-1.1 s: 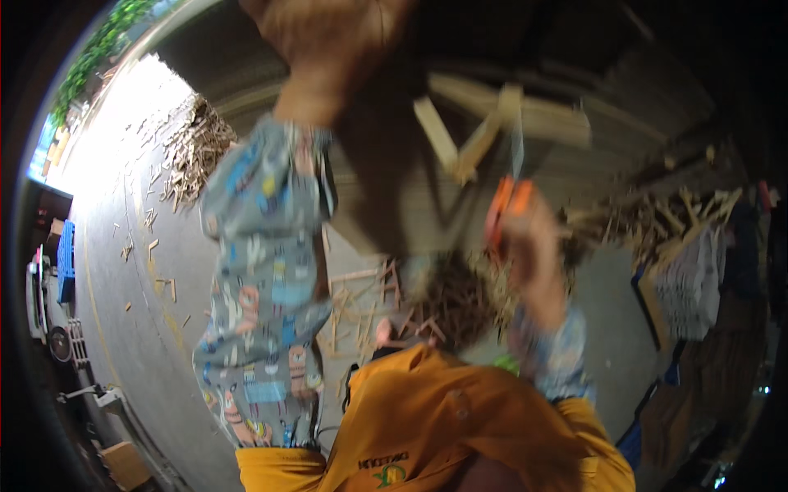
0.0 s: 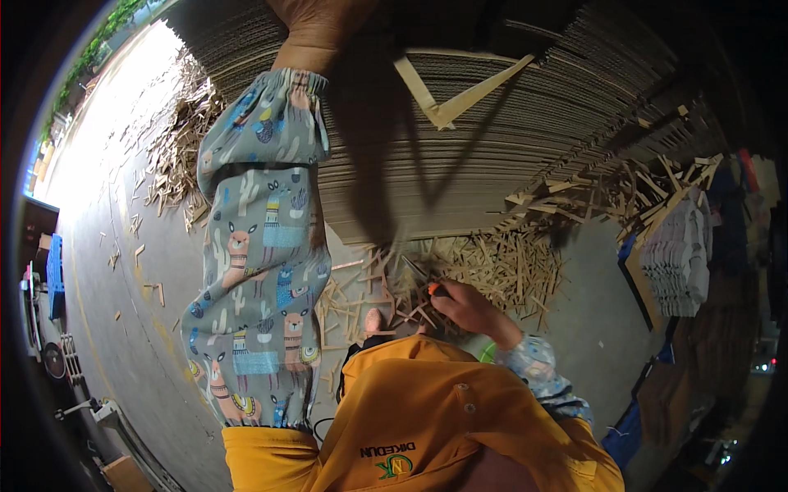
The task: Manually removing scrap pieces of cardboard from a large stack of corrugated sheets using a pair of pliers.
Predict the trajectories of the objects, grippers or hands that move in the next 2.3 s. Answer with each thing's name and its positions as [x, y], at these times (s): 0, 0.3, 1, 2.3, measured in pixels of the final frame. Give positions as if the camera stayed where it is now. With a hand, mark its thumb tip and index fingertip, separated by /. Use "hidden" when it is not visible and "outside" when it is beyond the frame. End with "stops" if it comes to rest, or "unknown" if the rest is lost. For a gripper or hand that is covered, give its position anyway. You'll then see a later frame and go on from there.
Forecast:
orange-handled pliers: [431, 285] [499, 156] [434, 293] [485, 153]
left hand: outside outside outside [457, 210]/[442, 178]
right hand: [437, 295]/[433, 291] [499, 168]/[494, 179] [436, 299]/[437, 303] [488, 165]/[476, 175]

